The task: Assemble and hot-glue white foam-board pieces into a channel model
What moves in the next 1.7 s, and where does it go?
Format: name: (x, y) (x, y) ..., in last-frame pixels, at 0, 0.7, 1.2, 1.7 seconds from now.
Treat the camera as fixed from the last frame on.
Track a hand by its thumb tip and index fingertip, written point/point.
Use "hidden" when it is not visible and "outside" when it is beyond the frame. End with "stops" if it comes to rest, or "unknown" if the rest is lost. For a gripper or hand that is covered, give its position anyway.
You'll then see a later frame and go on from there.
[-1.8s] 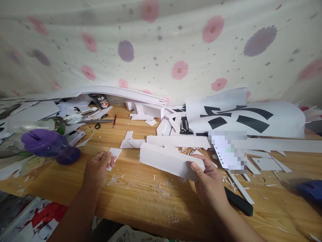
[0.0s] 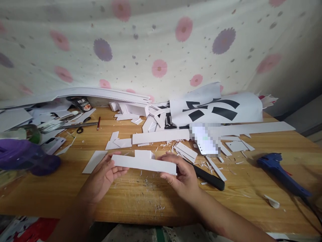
white foam-board channel model: (144, 163) (134, 162) stops
left hand: (115, 158)/(119, 153) (106, 158)/(108, 153) unknown
right hand: (160, 174)/(159, 161) (156, 174)/(155, 155) (154, 177)/(154, 161) (155, 177)/(157, 162)

